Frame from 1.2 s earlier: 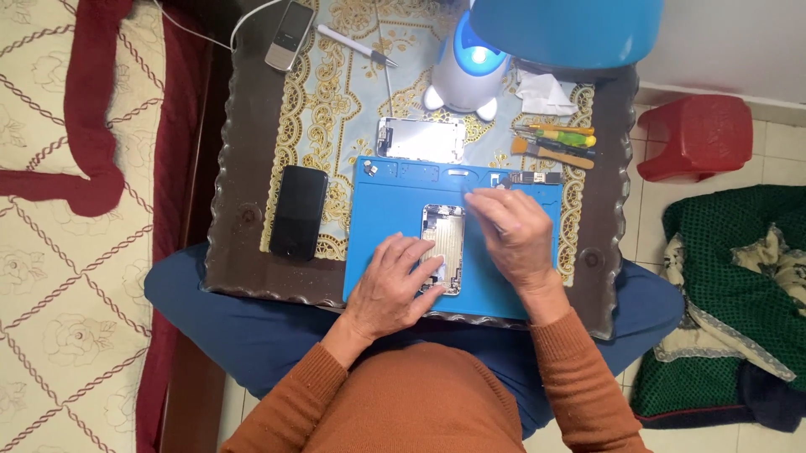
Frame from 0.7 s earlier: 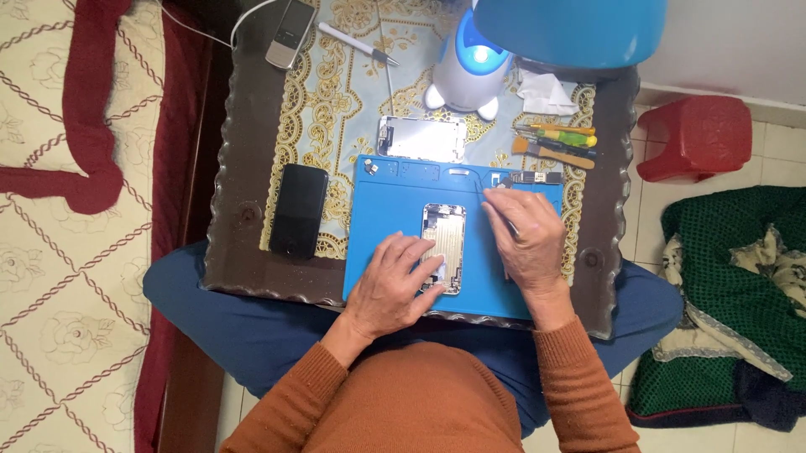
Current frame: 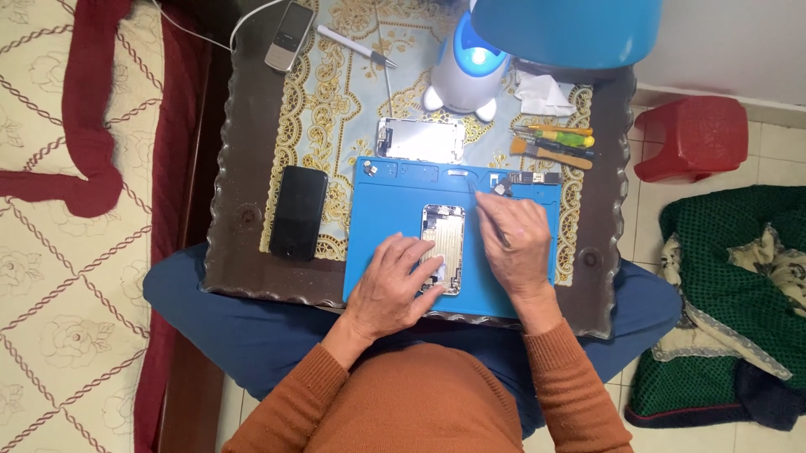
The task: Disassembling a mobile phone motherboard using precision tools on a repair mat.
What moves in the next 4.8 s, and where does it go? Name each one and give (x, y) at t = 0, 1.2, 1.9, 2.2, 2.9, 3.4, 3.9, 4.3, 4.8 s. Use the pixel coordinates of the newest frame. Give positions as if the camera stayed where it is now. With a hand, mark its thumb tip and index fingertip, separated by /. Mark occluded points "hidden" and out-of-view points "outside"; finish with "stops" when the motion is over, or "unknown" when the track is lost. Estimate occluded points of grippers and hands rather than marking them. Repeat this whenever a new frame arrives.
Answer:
metal tweezers: (489, 214) (480, 211) (478, 216) (475, 211) (477, 211) (477, 212) (477, 214) (471, 212) (505, 178)
right hand: (481, 205)/(473, 197) (468, 202)/(460, 197) (467, 206)/(459, 202) (463, 203)/(456, 198) (467, 204)/(459, 200) (468, 204)/(457, 199) (468, 204)/(459, 203) (461, 204)/(453, 202) (488, 185)/(488, 175)

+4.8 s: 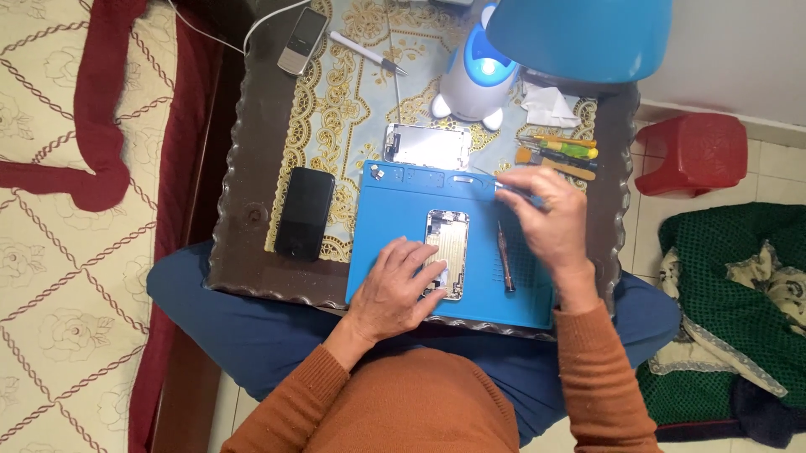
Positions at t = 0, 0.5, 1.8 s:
metal tweezers: (511, 185) (527, 176) (565, 235)
right hand: (495, 192)/(495, 182) (491, 184)/(496, 172) (553, 229)/(564, 227)

